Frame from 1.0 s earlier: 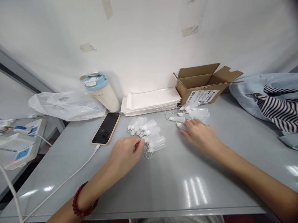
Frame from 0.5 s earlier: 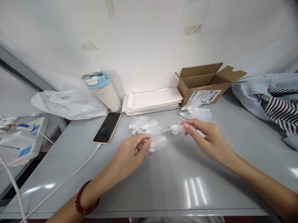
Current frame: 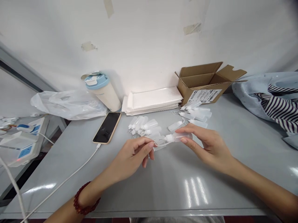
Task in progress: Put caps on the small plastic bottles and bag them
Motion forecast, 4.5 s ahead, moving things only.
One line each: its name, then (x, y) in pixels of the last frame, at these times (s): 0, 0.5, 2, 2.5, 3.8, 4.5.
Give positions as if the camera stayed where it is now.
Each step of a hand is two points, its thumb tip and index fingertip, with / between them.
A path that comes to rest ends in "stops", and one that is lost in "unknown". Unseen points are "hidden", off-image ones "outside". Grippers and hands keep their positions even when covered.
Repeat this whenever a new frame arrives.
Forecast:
small translucent plastic bottle: (177, 138) (175, 140) (173, 147) (171, 148) (170, 148) (154, 131)
left hand: (154, 143)/(157, 152) (155, 144)/(160, 150) (156, 151)/(163, 155) (156, 151)/(163, 157) (157, 151)/(158, 157) (143, 137)/(144, 143)
right hand: (182, 138)/(176, 132) (179, 142)/(173, 136) (178, 148)/(172, 143) (176, 150)/(169, 146) (175, 151)/(167, 146) (195, 131)/(201, 130)

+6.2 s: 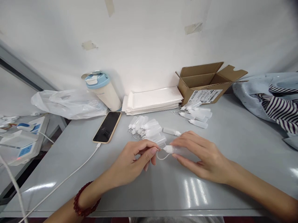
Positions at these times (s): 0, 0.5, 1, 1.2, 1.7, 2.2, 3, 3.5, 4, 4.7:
small translucent plastic bottle: (176, 150) (175, 151) (173, 152) (173, 153) (174, 151) (172, 154) (158, 132) (154, 131) stops
small translucent plastic bottle: (171, 131) (171, 131) (171, 131) (171, 131) (171, 131) (171, 131) (175, 129) (171, 128) (177, 129) (175, 139)
left hand: (156, 149)/(160, 155) (156, 149)/(160, 156) (157, 150)/(161, 157) (158, 151)/(160, 159) (156, 146)/(158, 154) (159, 152)/(159, 161) (146, 139)/(144, 149) (135, 127)/(136, 130) (132, 125)/(133, 124) (158, 151)/(160, 145)
right hand: (178, 155)/(170, 149) (176, 156)/(170, 150) (174, 157)/(169, 153) (173, 157)/(170, 155) (175, 154)/(171, 151) (174, 159)/(168, 154) (175, 136)/(173, 126) (176, 135)/(171, 135) (184, 135)/(174, 134) (176, 142)/(171, 139)

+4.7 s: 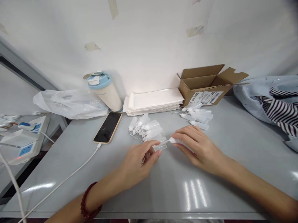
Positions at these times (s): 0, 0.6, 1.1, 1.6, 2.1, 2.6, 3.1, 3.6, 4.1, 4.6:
small translucent plastic bottle: (177, 141) (174, 148) (174, 148) (173, 149) (172, 150) (171, 150) (171, 144) (172, 148) (173, 147) (161, 133)
left hand: (159, 152)/(161, 146) (156, 146)/(158, 152) (157, 146)/(159, 153) (158, 146)/(159, 154) (159, 148)/(159, 157) (157, 145)/(158, 158) (153, 143)/(153, 152) (155, 149)/(156, 158) (153, 147)/(156, 153) (145, 138)/(146, 141)
right hand: (178, 143)/(172, 140) (175, 151)/(166, 142) (176, 152)/(167, 142) (176, 153)/(167, 143) (176, 154)/(166, 145) (175, 155)/(165, 144) (178, 151)/(171, 140) (178, 154)/(169, 144) (179, 153)/(173, 143) (177, 143)/(173, 133)

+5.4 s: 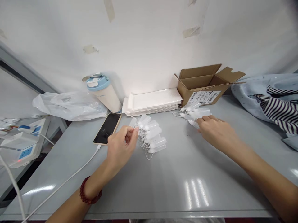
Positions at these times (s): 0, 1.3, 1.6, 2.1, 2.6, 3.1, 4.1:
small translucent plastic bottle: (195, 125) (175, 137) (172, 142) (171, 143) (171, 148) stops
left hand: (137, 129)/(134, 137) (150, 139)/(155, 144) (153, 145)/(158, 149) (152, 147)/(159, 150) (155, 152)/(160, 157) (157, 153)/(162, 153) (156, 155)/(160, 157)
right hand: (201, 127)/(200, 129) (185, 138)/(176, 133) (183, 142)/(173, 137) (183, 144)/(172, 139) (181, 149)/(172, 145) (180, 148)/(172, 143) (177, 149)/(169, 145)

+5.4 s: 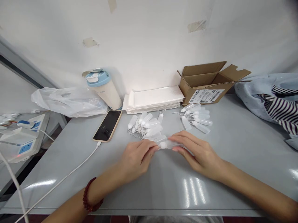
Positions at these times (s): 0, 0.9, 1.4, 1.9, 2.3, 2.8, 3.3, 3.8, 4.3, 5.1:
small translucent plastic bottle: (169, 144) (129, 118) stops
small translucent plastic bottle: (186, 123) (185, 121) (188, 128) (183, 140) (181, 148) (180, 149) (178, 151) (177, 152) (175, 153) (173, 146)
left hand: (154, 148)/(157, 152) (130, 121)/(129, 129) (134, 125)/(135, 130) (151, 141)/(153, 132) (151, 140)/(155, 146) (154, 146)/(161, 150) (156, 150)/(164, 152) (154, 151)/(164, 152) (154, 156)/(164, 158) (154, 150)/(159, 152)
right hand: (176, 147)/(167, 140) (185, 127)/(182, 125) (185, 128)/(183, 125) (182, 142)/(177, 137) (182, 150)/(175, 146) (181, 152)/(173, 145) (181, 156)/(173, 152) (178, 158)/(168, 153) (176, 160)/(167, 158) (180, 151)/(169, 142)

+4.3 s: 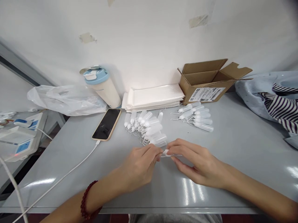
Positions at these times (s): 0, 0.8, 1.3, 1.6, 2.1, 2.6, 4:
small translucent plastic bottle: (176, 152) (173, 145) (173, 148) (173, 148) (173, 148) (154, 120) (133, 116)
left hand: (153, 154)/(164, 157) (154, 149)/(158, 151) (156, 153)/(161, 153) (156, 153)/(161, 152) (156, 153)/(162, 152) (140, 133)/(141, 137) (122, 123)/(121, 123)
right hand: (177, 159)/(167, 157) (180, 150)/(169, 141) (179, 154)/(167, 145) (177, 152)/(166, 144) (179, 152)/(167, 143) (180, 141)/(177, 119) (209, 121)/(195, 119)

